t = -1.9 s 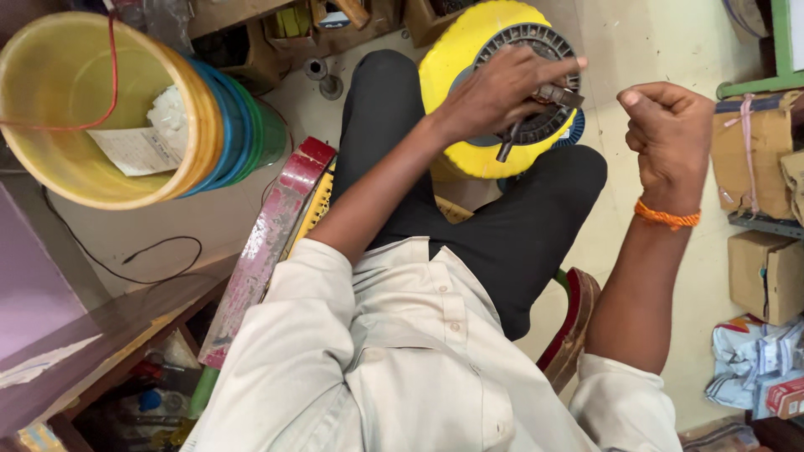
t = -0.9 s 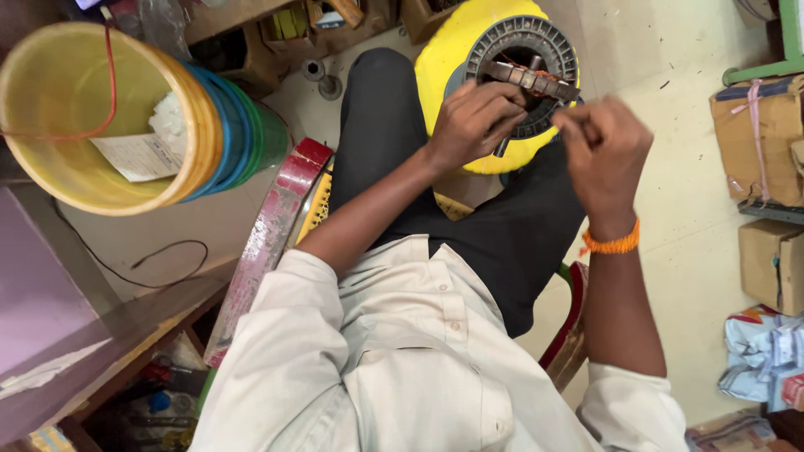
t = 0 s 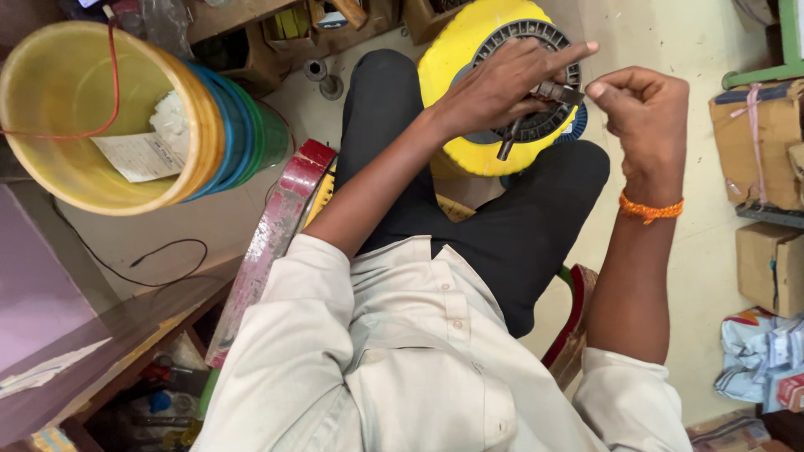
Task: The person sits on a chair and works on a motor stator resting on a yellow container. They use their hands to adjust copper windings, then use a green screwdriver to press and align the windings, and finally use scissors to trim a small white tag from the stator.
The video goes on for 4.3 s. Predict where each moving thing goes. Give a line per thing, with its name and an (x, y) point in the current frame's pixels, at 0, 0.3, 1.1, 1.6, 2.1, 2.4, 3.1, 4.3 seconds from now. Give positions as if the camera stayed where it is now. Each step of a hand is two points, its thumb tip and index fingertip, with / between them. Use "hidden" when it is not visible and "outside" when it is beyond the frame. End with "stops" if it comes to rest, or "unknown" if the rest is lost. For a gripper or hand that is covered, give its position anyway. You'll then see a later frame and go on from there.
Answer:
left hand: (548, 108)/(590, 40) (547, 110)/(590, 47) (525, 118)/(518, 113) (534, 116)/(526, 111) (540, 110)/(581, 46) (535, 108)/(572, 71) (525, 124)/(527, 114) (531, 103)/(524, 107)
right hand: (591, 88)/(593, 88) (557, 113)/(565, 111) (559, 84)/(570, 84) (576, 65)/(583, 62) (567, 104)/(569, 100) (563, 108)/(567, 106) (552, 152)/(560, 146) (561, 53)/(567, 49)

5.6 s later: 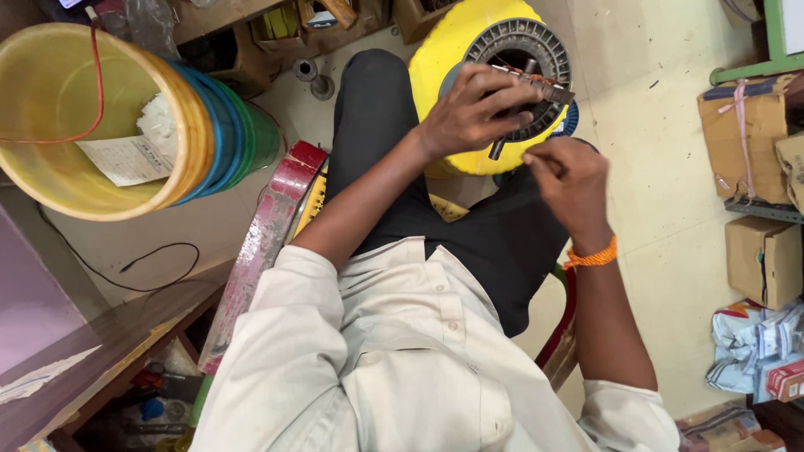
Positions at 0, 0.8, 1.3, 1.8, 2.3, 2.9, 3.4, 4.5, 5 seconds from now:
left hand: (522, 123)/(530, 116) (517, 106)/(509, 103) (530, 109)/(568, 44) (526, 106)/(562, 61) (516, 124)/(524, 119) (519, 105)/(509, 101) (537, 103)/(583, 43) (524, 146)/(533, 121) (515, 104)/(490, 73)
right hand: (527, 156)/(534, 152) (557, 64)/(564, 59) (569, 97)/(571, 95) (530, 129)/(539, 132) (534, 167)/(540, 163) (552, 57)/(559, 50) (583, 90)/(584, 90) (530, 164)/(538, 151) (558, 59)/(562, 60)

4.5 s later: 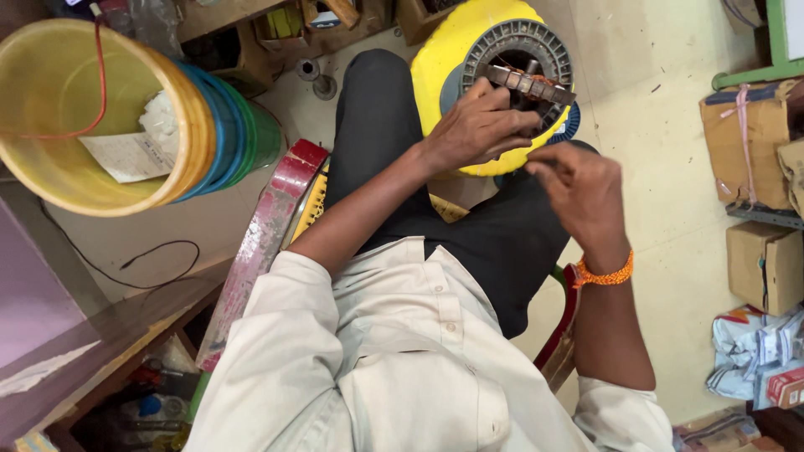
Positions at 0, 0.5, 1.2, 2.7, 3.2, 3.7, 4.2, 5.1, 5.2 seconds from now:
left hand: (525, 147)/(534, 122) (517, 105)/(492, 73) (539, 108)/(571, 33) (524, 114)/(516, 110) (532, 107)/(567, 40) (531, 101)/(558, 72) (531, 103)/(553, 73) (519, 117)/(554, 74) (527, 120)/(559, 67)
right hand: (531, 165)/(539, 152) (559, 60)/(564, 62) (588, 89)/(587, 87) (565, 58)/(569, 53) (566, 102)/(569, 100) (571, 97)/(566, 95) (563, 105)/(560, 105) (556, 149)/(541, 113) (552, 147)/(539, 111)

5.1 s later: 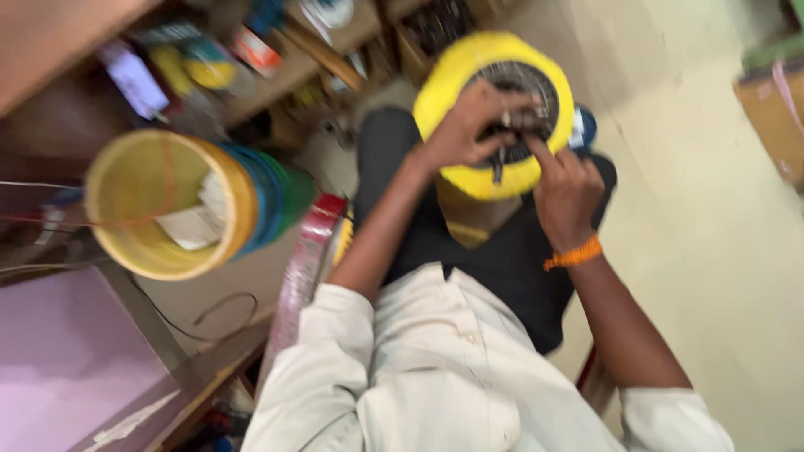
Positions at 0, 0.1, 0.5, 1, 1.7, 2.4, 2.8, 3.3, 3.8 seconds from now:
copper-wound motor stator with shaft: (515, 124) (515, 122) (515, 116) (515, 116) (515, 116) (517, 111) (512, 98) (513, 96) (514, 89)
green screwdriver: hidden hidden outside outside (492, 112) (656, 139) (603, 92) (596, 84) (579, 57)
left hand: (510, 143)/(531, 102) (517, 145)/(533, 96) (483, 37)/outside outside (425, 117)/(428, 133) (521, 131)/(544, 67) (519, 120)/(529, 48) (517, 116)/(527, 78) (523, 111)/(534, 63)
right hand: (552, 166)/(530, 137) (548, 164)/(528, 135) (534, 170)/(532, 155) (553, 150)/(549, 139) (545, 186)/(544, 142) (633, 135)/(638, 118) (566, 100)/(610, 49) (560, 95)/(584, 78) (552, 77)/(569, 56)

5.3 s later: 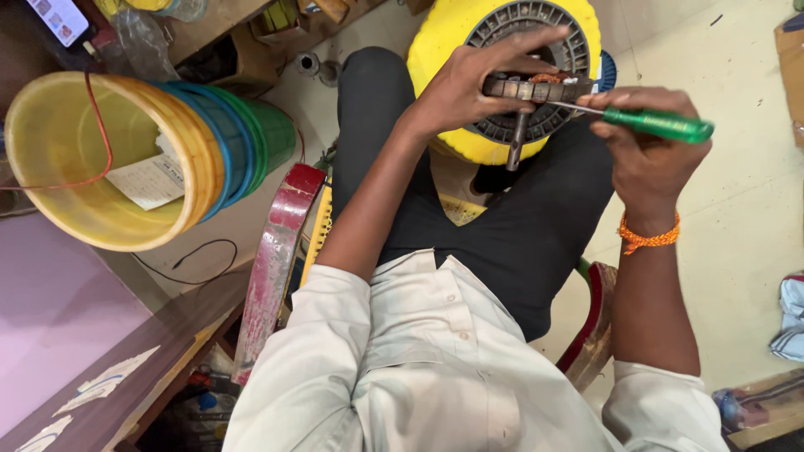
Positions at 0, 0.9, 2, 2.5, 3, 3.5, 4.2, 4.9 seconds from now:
copper-wound motor stator with shaft: (534, 89) (533, 57) (548, 105) (538, 98) (539, 84) (517, 94) (526, 113) (545, 117)
grey ribbed ring housing: (525, 72) (525, 72) (519, 86) (511, 91) (512, 94) (498, 109) (514, 130) (525, 136)
green screwdriver: (641, 121) (697, 123) (720, 106) (696, 116) (702, 99) (689, 95) (693, 100) (655, 141)
left hand: (531, 109)/(557, 31) (516, 92)/(490, 16) (481, 176)/(502, 173) (545, 39)/outside (461, 61)/(448, 25) (440, 110)/(438, 85) (455, 127)/(453, 101) (538, 130)/(574, 77)
right hand: (594, 119)/(624, 99) (671, 110)/(668, 90) (689, 101)/(676, 85) (675, 103)/(664, 89) (676, 89)/(679, 77) (676, 91)/(679, 75) (676, 101)/(689, 82) (639, 147)/(648, 126)

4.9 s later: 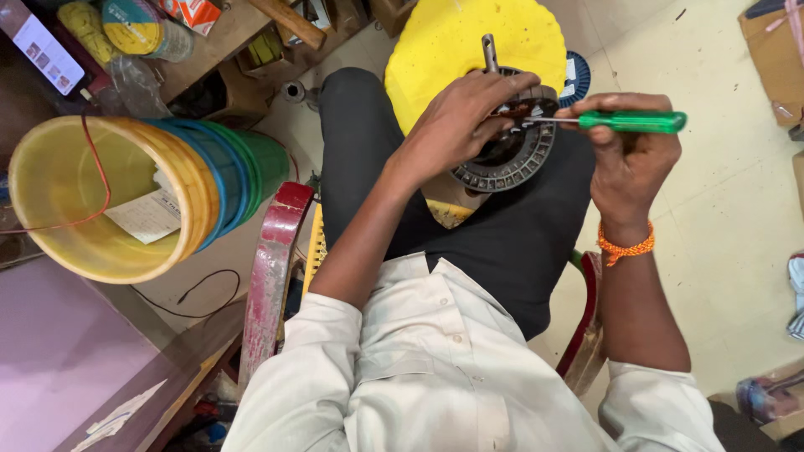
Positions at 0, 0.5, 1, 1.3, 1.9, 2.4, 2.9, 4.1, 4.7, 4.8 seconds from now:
green screwdriver: (613, 122) (583, 77) (567, 85) (567, 99) (630, 101) (584, 100) (581, 123) (578, 105) (732, 95) (719, 81)
left hand: (507, 126)/(531, 71) (511, 124)/(509, 79) (512, 123)/(508, 86) (509, 127)/(510, 89) (501, 129)/(504, 93) (500, 126)/(503, 91) (503, 121)/(502, 86) (506, 123)/(505, 88) (479, 99)/(480, 68) (420, 90)/(417, 69)
right hand: (598, 128)/(606, 109) (565, 86)/(574, 68) (544, 90)/(566, 81) (539, 100)/(556, 93) (602, 110)/(616, 89) (555, 106)/(571, 92) (552, 117)/(567, 110) (553, 103)/(566, 99) (731, 98)/(727, 77) (723, 79)/(705, 72)

